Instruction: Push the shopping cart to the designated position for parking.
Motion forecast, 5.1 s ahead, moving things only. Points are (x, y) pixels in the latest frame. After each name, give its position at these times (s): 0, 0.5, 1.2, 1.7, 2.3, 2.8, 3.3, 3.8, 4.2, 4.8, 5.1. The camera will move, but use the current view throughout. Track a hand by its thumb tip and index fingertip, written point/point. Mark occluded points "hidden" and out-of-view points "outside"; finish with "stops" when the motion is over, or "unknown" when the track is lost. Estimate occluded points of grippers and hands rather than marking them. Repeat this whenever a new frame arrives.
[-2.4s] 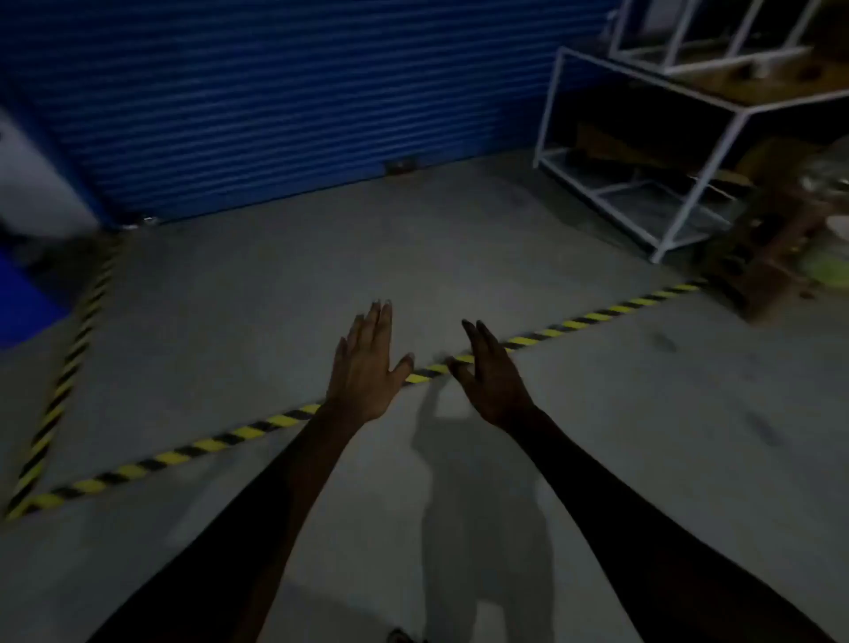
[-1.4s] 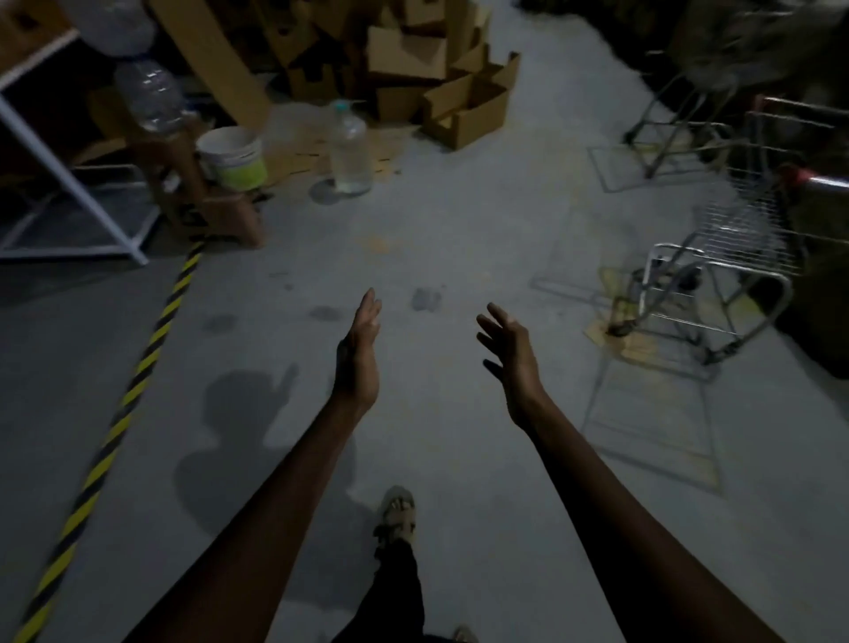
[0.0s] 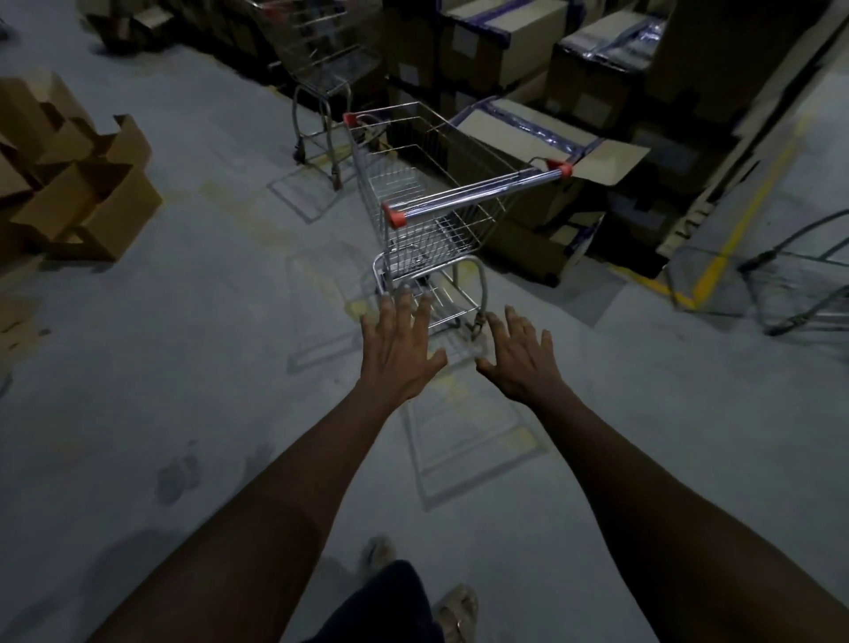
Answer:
wire shopping cart with chrome handle: (431, 206) (431, 206) (448, 155) (445, 161) (391, 217) (278, 338) (134, 551) outside outside outside outside
left hand: (446, 349)/(423, 290) (489, 231)/(465, 187) (466, 220)/(447, 205) (436, 224)/(427, 226) (403, 301)/(393, 301) (342, 436)/(326, 441) (285, 604)/(270, 627) outside outside outside outside
right hand: (475, 355)/(494, 308) (517, 264)/(529, 222) (510, 205)/(503, 192) (501, 205)/(507, 200) (466, 262)/(474, 255) (392, 351)/(397, 337) (298, 463)/(295, 443) (126, 601)/(114, 570) outside outside outside

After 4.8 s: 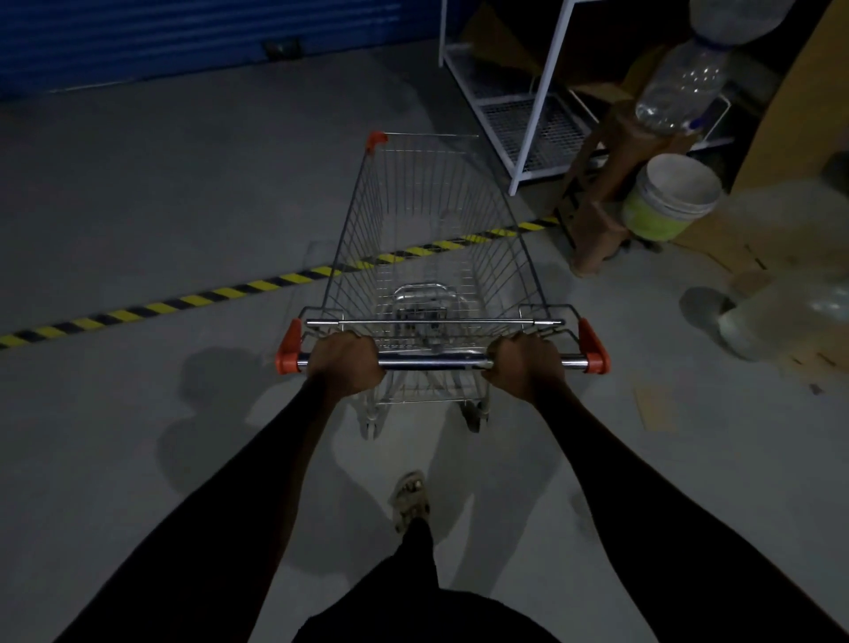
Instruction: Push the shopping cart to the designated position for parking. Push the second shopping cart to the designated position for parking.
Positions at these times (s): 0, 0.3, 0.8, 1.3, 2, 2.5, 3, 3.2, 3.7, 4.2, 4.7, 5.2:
wire shopping cart with chrome handle: (427, 262) (430, 183) (452, 97) (453, 42) outside outside (418, 126) (418, 126) (418, 126) hidden hidden hidden
left hand: (378, 367)/(363, 358) (382, 289)/(369, 281) (422, 179)/(407, 177) (435, 114)/(420, 111) (419, 39)/(412, 39) (420, 23)/(414, 25) (440, 35)/(436, 8) (470, 51)/(471, 26) (598, 101)/(633, 69) (740, 275)/(831, 257) outside outside
right hand: (482, 371)/(498, 357) (478, 275)/(490, 267) (493, 169)/(503, 165) (493, 102)/(499, 100) (476, 29)/(486, 25) (470, 13)/(478, 13) (473, 30)/(477, 15) (488, 52)/(497, 37) (615, 115)/(648, 105) (751, 306)/(810, 324) outside outside

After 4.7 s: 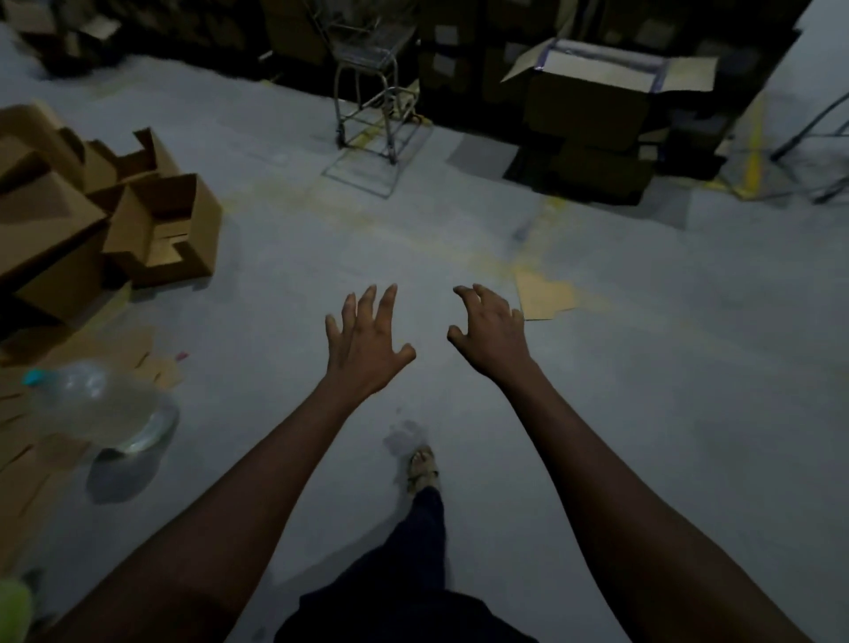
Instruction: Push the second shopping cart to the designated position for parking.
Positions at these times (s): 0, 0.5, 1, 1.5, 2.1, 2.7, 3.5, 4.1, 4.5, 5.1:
wire shopping cart with taped handle: (374, 46) (374, 46) (374, 46) (374, 46) (374, 46) (374, 46) outside outside outside (368, 28)
left hand: (410, 343)/(389, 282) (400, 222)/(378, 177) (392, 133)/(367, 97) (369, 70)/(346, 40) (319, 29)/(303, 4) outside outside outside (300, 12)/(306, 12) (340, 46)/(347, 48)
right hand: (453, 327)/(461, 287) (446, 214)/(452, 186) (425, 136)/(428, 114) (388, 66)/(387, 44) (337, 29)/(339, 11) outside outside (310, 5)/(317, 8) (305, 24)/(312, 30) (320, 63)/(324, 69)

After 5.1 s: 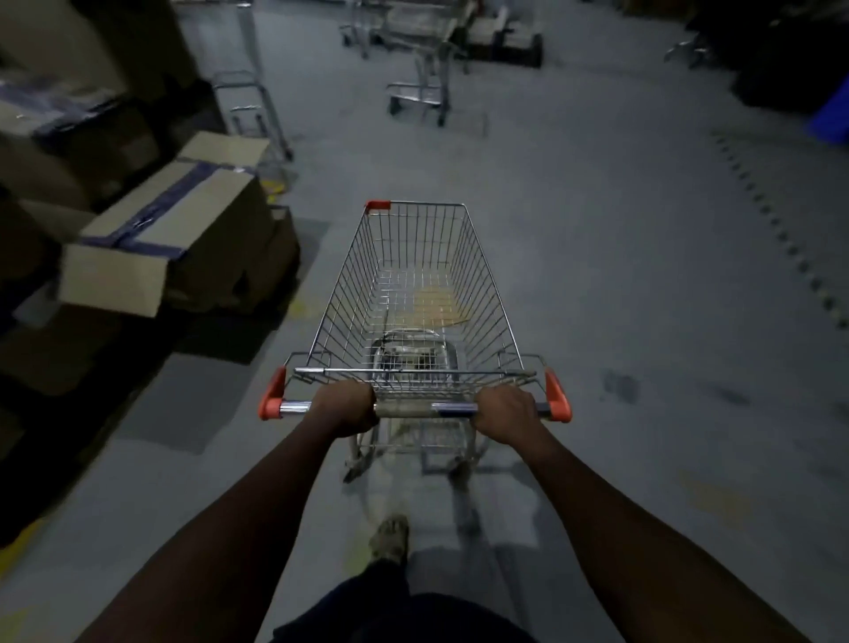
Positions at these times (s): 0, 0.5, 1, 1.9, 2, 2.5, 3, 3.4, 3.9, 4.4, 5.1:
wire shopping cart with taped handle: (415, 312) (533, 264) (635, 234) (777, 179) (791, 177) outside outside outside outside outside outside
left hand: (375, 417)/(363, 409) (473, 312)/(468, 306) (567, 256)/(562, 252) (708, 191)/(699, 190) (719, 188)/(712, 187) (817, 178)/(811, 176) outside outside outside outside outside
right hand: (473, 416)/(479, 409) (554, 339)/(562, 339) (635, 287)/(643, 290) (761, 217)/(769, 223) (774, 216)/(782, 222) outside outside outside outside outside outside

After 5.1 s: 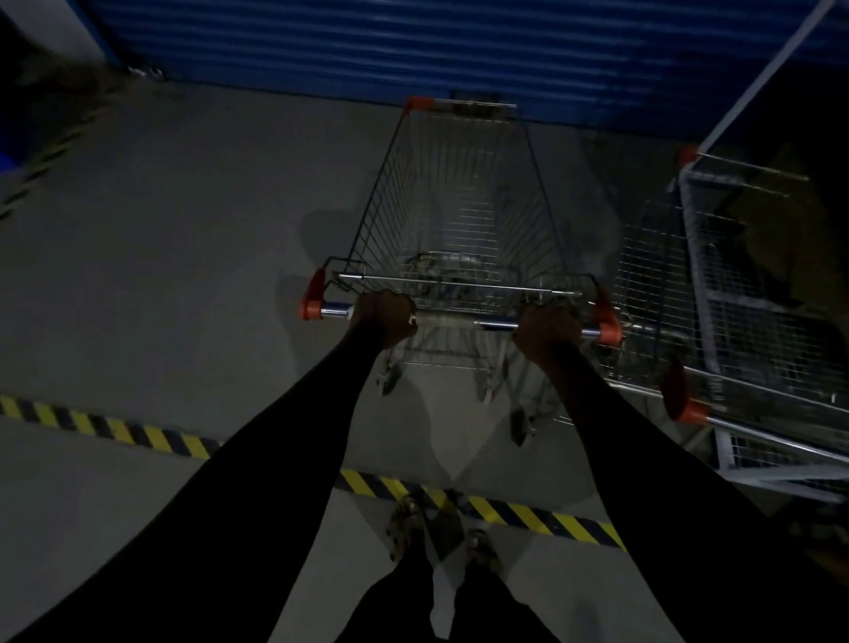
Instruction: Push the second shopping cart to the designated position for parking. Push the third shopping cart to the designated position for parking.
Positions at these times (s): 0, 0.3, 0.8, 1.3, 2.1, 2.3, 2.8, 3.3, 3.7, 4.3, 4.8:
wire shopping cart with taped handle: (458, 225) (460, 223) (477, 284) (477, 284) hidden hidden hidden hidden hidden hidden hidden
left hand: (413, 324)/(403, 310) (416, 325)/(408, 308) (389, 482)/(355, 427) outside unknown
right hand: (535, 330)/(537, 333) (515, 334)/(520, 321) (427, 448)/(416, 390) outside unknown

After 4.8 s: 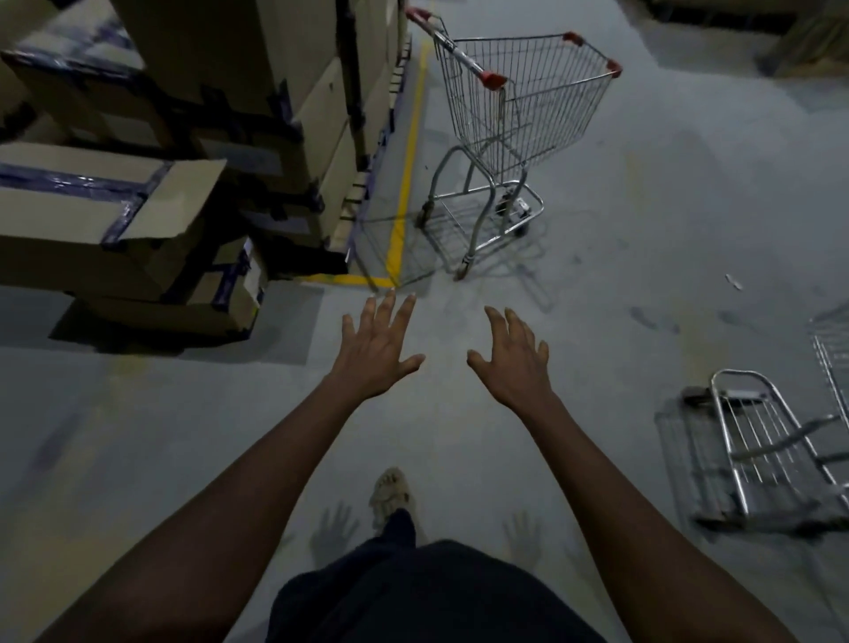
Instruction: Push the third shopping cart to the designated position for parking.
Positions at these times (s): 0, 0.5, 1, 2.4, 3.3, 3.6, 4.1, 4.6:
wire shopping cart with two red front corners: (511, 130) (511, 130) (511, 130) (534, 150) (573, 319) (607, 417) (613, 628) outside
left hand: (422, 352)/(407, 291) (415, 203)/(410, 157) (436, 101)/(437, 54) (426, 62)/(422, 59) (417, 165)/(420, 161) (467, 219)/(474, 214) (538, 330)/(553, 332) (593, 529)/(625, 529)
right hand: (470, 351)/(492, 309) (450, 197)/(473, 172) (461, 84)/(486, 61) (448, 85)/(461, 95) (407, 199)/(418, 219) (436, 257)/(440, 278) (475, 366)/(461, 392) (506, 603)/(475, 624)

